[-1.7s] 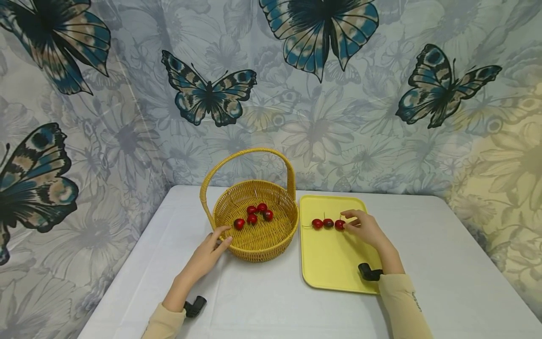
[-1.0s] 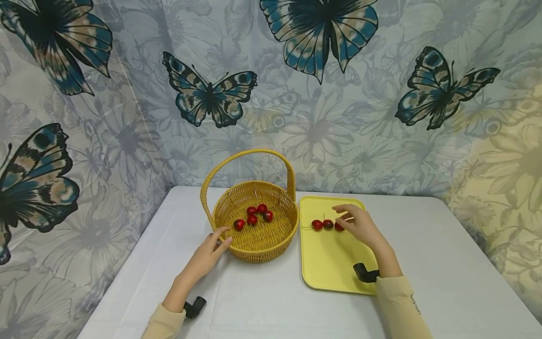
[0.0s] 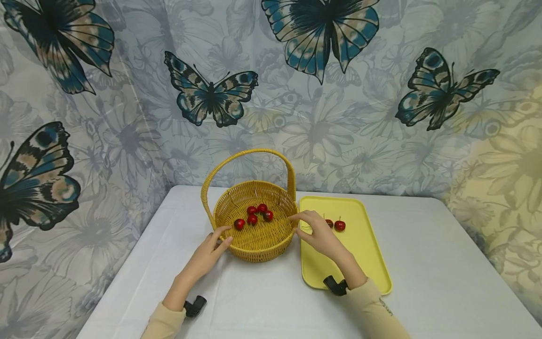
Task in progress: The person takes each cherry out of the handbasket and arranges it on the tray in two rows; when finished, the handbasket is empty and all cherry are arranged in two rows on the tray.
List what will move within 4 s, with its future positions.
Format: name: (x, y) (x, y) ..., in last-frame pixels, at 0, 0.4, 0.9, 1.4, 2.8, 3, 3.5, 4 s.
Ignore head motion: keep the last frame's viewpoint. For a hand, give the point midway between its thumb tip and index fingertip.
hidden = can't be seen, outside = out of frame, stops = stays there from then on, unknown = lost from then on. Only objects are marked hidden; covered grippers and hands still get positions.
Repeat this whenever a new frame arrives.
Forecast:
right hand: (298, 226) (277, 229) (257, 231) (248, 226) (247, 233) (248, 235) (247, 224) (252, 223)

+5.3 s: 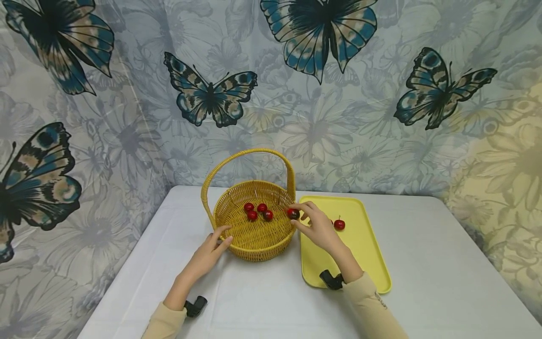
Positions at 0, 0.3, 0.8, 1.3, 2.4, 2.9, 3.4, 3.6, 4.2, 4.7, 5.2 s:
red cherry: (293, 214) (309, 211) (331, 211) (345, 212) (352, 223) stops
right hand: (298, 215) (314, 213) (337, 213) (352, 213) (358, 224) (357, 224) (357, 223) (357, 221) (353, 210) (336, 211) (306, 218)

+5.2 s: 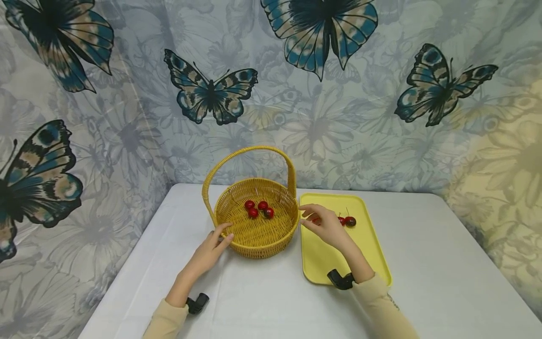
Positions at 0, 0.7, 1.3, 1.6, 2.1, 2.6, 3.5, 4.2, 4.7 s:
right hand: (307, 215) (281, 213) (273, 213) (273, 213) (272, 213) (272, 215) (269, 211) (271, 211) (280, 210)

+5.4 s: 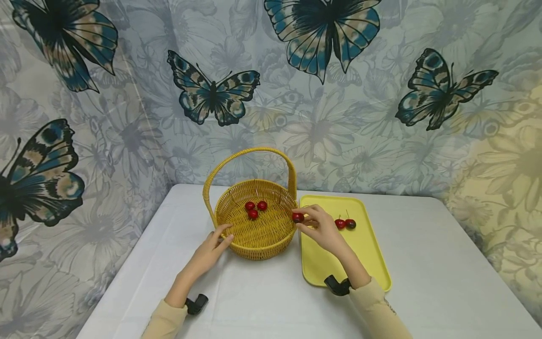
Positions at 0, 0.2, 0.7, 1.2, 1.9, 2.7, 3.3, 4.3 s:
red cherry: (298, 217) (307, 219) (317, 225) (319, 236) (318, 242) stops
right hand: (302, 219) (311, 220) (323, 227) (326, 238) (325, 244) (326, 244) (326, 240) (306, 226)

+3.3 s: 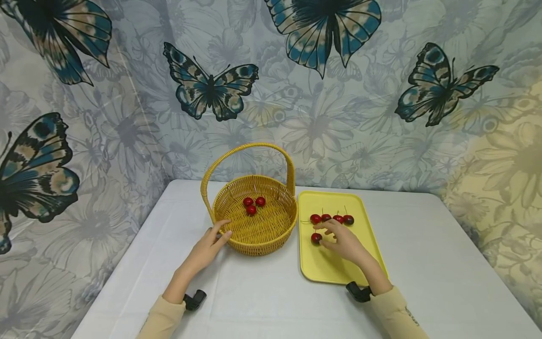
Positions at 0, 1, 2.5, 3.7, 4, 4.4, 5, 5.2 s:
right hand: (325, 236) (304, 223) (262, 213) (257, 216) stops

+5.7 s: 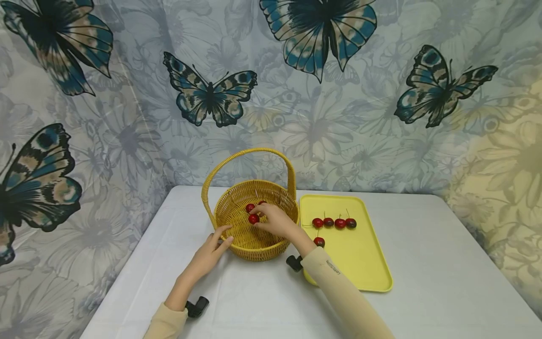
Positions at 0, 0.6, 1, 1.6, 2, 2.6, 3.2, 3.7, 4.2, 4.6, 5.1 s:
red cherry: (254, 218) (258, 221) (261, 224) (272, 227) (287, 228) (310, 228) (327, 233) (333, 236) (334, 242) stops
right hand: (259, 221) (262, 221) (266, 226) (277, 231) (291, 232) (314, 231) (333, 235) (339, 238) (341, 244) stops

